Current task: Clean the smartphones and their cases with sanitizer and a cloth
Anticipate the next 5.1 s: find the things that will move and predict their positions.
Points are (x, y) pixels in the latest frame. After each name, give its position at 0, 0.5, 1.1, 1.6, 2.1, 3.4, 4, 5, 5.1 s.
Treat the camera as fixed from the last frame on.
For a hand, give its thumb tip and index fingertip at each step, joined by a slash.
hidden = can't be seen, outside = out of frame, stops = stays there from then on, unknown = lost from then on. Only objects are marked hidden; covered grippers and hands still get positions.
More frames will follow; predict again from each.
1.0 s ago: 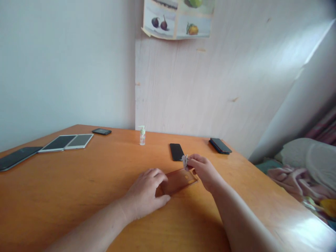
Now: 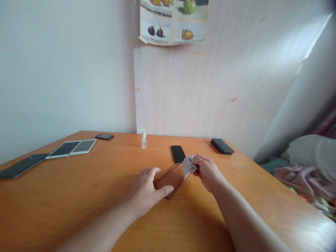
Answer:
white cleaning cloth: (189, 165) (178, 176) (183, 172) (180, 174) (181, 171) (160, 190) (171, 179) (173, 190) (181, 184)
left hand: (169, 188)/(161, 173) (169, 199)/(166, 179) (169, 199)/(166, 179) (169, 199)/(164, 169) (168, 200)/(165, 166) (171, 199)/(163, 163) (169, 199)/(163, 164) (170, 199)/(165, 168) (170, 199)/(166, 168)
right hand: (192, 163)/(191, 162) (183, 168)/(180, 170) (186, 171)/(181, 171) (181, 173)/(177, 169) (182, 171)/(178, 167) (164, 189)/(154, 187) (176, 178)/(169, 175) (179, 187)/(175, 190) (185, 182)/(182, 185)

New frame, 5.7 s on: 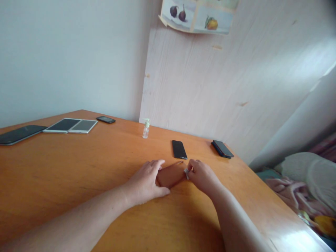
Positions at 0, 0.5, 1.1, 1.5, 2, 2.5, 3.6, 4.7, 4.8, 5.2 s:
transparent phone case: (172, 175) (171, 175) (172, 175) (170, 176) (168, 177) (168, 177) (176, 164) (154, 153) stops
white cleaning cloth: (186, 173) (183, 171) (187, 169) (176, 171) (171, 169) (172, 171) (190, 162) (178, 177) stops
left hand: (166, 192)/(167, 164) (167, 192)/(165, 164) (165, 191)/(166, 167) (164, 190)/(166, 166) (164, 190)/(166, 164) (164, 190)/(166, 164) (166, 169)/(165, 173) (145, 155)/(147, 152) (146, 155)/(147, 152) (149, 158)/(150, 155)
right hand: (191, 172)/(189, 172) (189, 173)/(185, 173) (192, 169)/(188, 171) (179, 171)/(174, 173) (175, 173)/(169, 169) (177, 173)/(172, 176) (193, 159)/(187, 159) (172, 157)/(183, 150) (170, 157)/(181, 151) (177, 152)/(183, 150)

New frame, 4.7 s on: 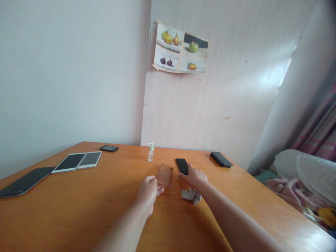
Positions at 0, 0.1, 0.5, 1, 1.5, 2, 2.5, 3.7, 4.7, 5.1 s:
transparent phone case: (164, 176) (164, 176) (166, 176) (168, 176) (170, 183) (171, 186) (176, 187) (170, 182) (175, 176) (166, 189)
black smartphone: (183, 166) (182, 166) (184, 165) (186, 164) (171, 175) (171, 178) (172, 179) (170, 177) (175, 175) (166, 189)
left hand: (157, 179)/(158, 176) (158, 179)/(158, 176) (161, 181)/(161, 178) (167, 185)/(167, 179) (173, 188)/(173, 184) (179, 190)/(175, 187) (174, 188)/(175, 185) (165, 179)/(165, 184) (172, 178)/(172, 176) (162, 169)/(163, 163)
right hand: (180, 176)/(188, 167) (179, 176)/(187, 168) (184, 170)/(189, 166) (195, 165)/(191, 169) (179, 180)/(184, 174) (173, 186)/(177, 188) (181, 178)/(179, 184) (177, 180)/(173, 185) (182, 176)/(177, 175) (173, 188)/(169, 188)

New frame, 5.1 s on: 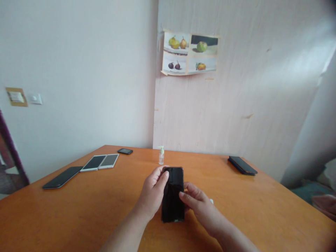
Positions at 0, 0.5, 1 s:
transparent phone case: (173, 195) (180, 206) (171, 189)
black smartphone: (173, 195) (180, 206) (171, 188)
left hand: (169, 173)/(171, 166) (178, 180)/(181, 178) (162, 172)/(162, 173)
right hand: (181, 194)/(177, 193) (190, 182)/(185, 175) (178, 197)/(182, 181)

